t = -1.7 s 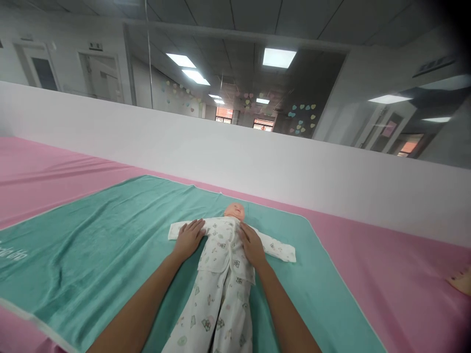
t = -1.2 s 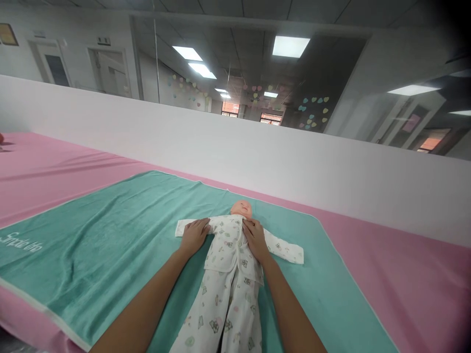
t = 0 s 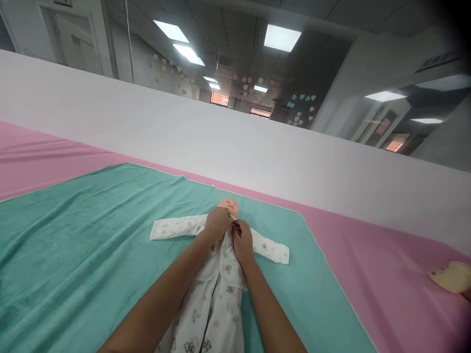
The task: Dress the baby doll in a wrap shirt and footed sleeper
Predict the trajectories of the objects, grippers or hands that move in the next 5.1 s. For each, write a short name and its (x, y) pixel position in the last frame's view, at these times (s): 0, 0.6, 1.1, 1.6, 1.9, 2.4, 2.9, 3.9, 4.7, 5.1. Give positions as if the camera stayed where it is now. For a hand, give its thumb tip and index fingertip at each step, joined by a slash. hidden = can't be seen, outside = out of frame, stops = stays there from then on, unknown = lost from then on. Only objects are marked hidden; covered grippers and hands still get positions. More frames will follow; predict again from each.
baby doll in white printed pajamas: (221, 261) (220, 262) (220, 262) (221, 261) (221, 261) (221, 261) (222, 261) (221, 262) (218, 267) (219, 274)
left hand: (227, 218)/(229, 224) (225, 217)/(232, 218) (226, 217)/(230, 220) (229, 217)/(229, 222) (228, 217)/(229, 218) (225, 217)/(228, 213) (225, 218)/(226, 211) (224, 217)/(231, 216) (208, 254)/(212, 239) (198, 306)/(207, 280)
right hand: (237, 228)/(232, 224) (236, 227)/(231, 222) (235, 227)/(231, 225) (237, 227)/(232, 226) (235, 227)/(231, 225) (235, 228)/(231, 226) (235, 228)/(231, 226) (235, 229)/(231, 222) (229, 264)/(228, 243) (229, 320)/(225, 291)

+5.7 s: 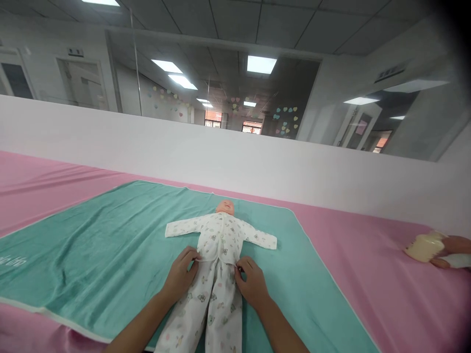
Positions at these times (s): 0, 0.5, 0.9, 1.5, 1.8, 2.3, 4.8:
left hand: (195, 260)/(199, 262) (178, 237)/(178, 237) (173, 222)/(170, 223) (169, 223)/(169, 221) (167, 226)/(170, 223) (198, 322)/(209, 295) (173, 254)/(174, 254)
right hand: (238, 268)/(236, 271) (262, 247)/(262, 250) (276, 239)/(279, 247) (279, 243)/(285, 248) (281, 240)/(284, 238) (237, 313)/(237, 289) (250, 245)/(246, 247)

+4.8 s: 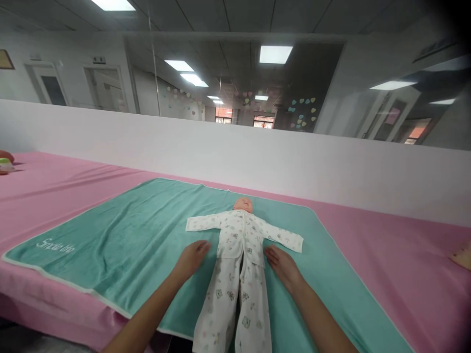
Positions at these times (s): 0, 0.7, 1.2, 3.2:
baby doll in white printed pajamas: (241, 247) (246, 229) (248, 220) (250, 223)

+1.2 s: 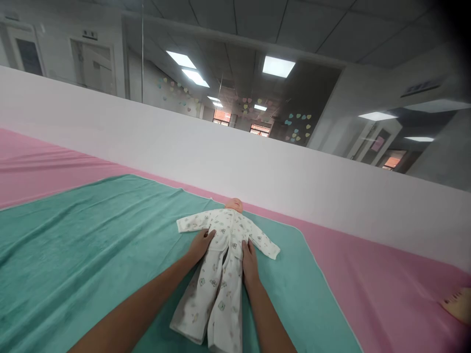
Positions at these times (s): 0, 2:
left hand: (215, 232)/(215, 235) (144, 219)/(148, 213)
right hand: (246, 241)/(250, 236) (295, 288)/(300, 274)

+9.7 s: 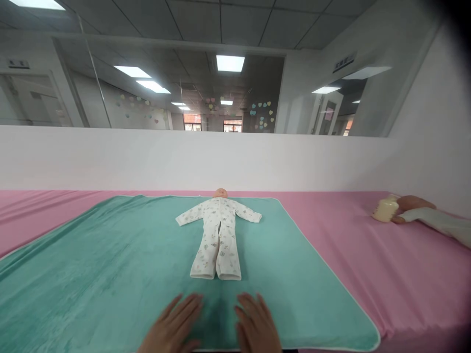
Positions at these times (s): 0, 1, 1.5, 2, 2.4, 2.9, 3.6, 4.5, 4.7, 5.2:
left hand: (188, 343)/(202, 306) outside/(154, 307) unknown
right hand: (243, 327)/(236, 303) (293, 339)/(282, 297) (354, 331)/(341, 297) (291, 337)/(278, 283) outside/(210, 293) (239, 352)/(232, 293) (289, 341)/(278, 292) (338, 341)/(328, 292) (283, 341)/(278, 289) (214, 310)/(207, 292)

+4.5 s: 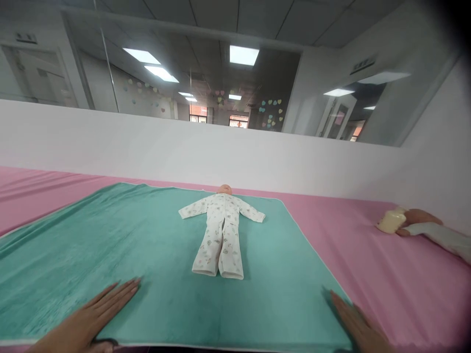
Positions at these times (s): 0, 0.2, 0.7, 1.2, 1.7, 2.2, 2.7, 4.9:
left hand: (117, 339)/(137, 290) (155, 323)/(169, 287) (151, 315)/(161, 284) (144, 311)/(151, 285) (145, 308)/(151, 287) (142, 305)/(152, 290) (143, 275)/(152, 276) (143, 282)/(149, 283)
right hand: (337, 347)/(331, 299) (284, 343)/(283, 291) (215, 305)/(209, 287) (206, 310)/(203, 292) (207, 311)/(202, 293) (209, 311)/(203, 293) (200, 332)/(203, 293) (208, 308)/(203, 294)

